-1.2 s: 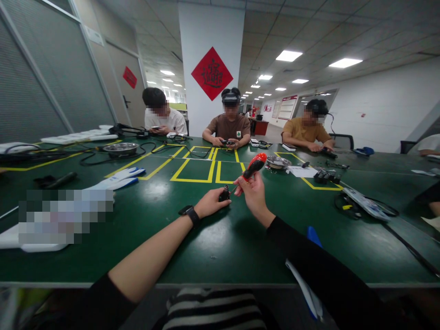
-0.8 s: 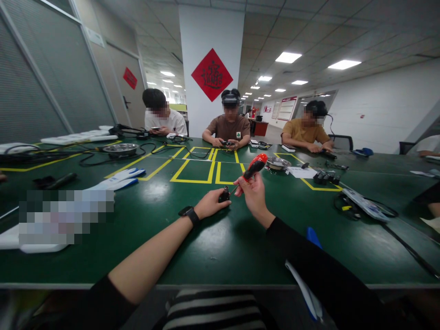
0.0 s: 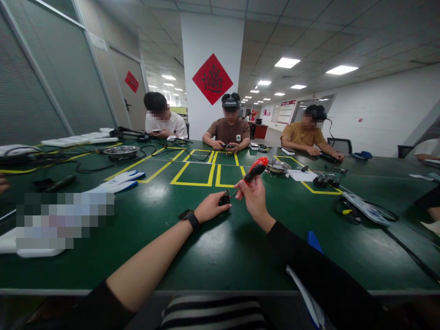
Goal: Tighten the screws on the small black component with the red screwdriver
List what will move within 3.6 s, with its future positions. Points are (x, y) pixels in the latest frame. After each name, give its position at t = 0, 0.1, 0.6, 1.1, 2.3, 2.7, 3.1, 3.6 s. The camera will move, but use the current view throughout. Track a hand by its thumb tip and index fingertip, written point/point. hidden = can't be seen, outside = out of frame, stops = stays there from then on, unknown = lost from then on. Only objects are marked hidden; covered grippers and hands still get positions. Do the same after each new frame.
red and black screwdriver: (252, 174) (251, 174) (252, 174) (251, 174) (252, 173) (260, 183) (258, 184) (253, 179)

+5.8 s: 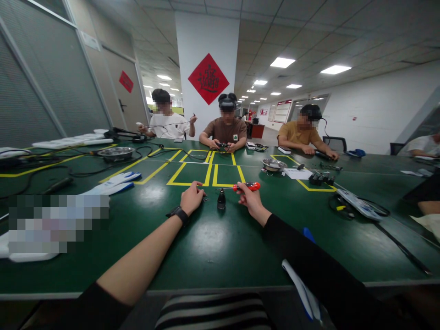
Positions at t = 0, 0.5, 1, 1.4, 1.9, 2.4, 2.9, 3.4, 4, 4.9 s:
red and black screwdriver: (243, 187) (236, 190) (236, 190) (238, 188) (239, 187) (233, 203) (230, 206) stops
left hand: (202, 190)/(203, 186) (203, 191)/(203, 187) (202, 191)/(204, 188) (204, 192)/(205, 190) (206, 191)/(205, 192) (206, 184)/(208, 187) (219, 191)/(219, 199) (219, 189)/(223, 189) (225, 207)/(225, 187) (226, 207)/(223, 198)
right hand: (240, 184)/(239, 188) (234, 187)/(232, 189) (234, 188)/(232, 190) (236, 186)/(234, 188) (239, 184)/(235, 184) (236, 202)/(229, 201) (225, 193)/(221, 191) (230, 188)/(229, 188) (229, 200)/(228, 199) (226, 198)/(226, 199)

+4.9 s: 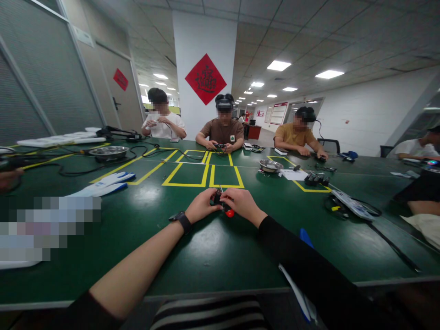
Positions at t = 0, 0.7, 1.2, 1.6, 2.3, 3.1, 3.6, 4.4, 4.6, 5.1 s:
red and black screwdriver: (228, 208) (231, 208) (247, 172) (253, 175) (246, 178) (247, 176) (246, 177) (248, 177) (245, 173) (248, 176)
right hand: (223, 199)/(223, 200) (231, 204)/(227, 204) (240, 181)/(241, 177) (243, 180)/(243, 175) (236, 186)/(237, 179) (237, 185)/(238, 178) (236, 184)/(236, 180) (235, 180)/(237, 178) (238, 179)/(236, 171) (234, 181)/(240, 176)

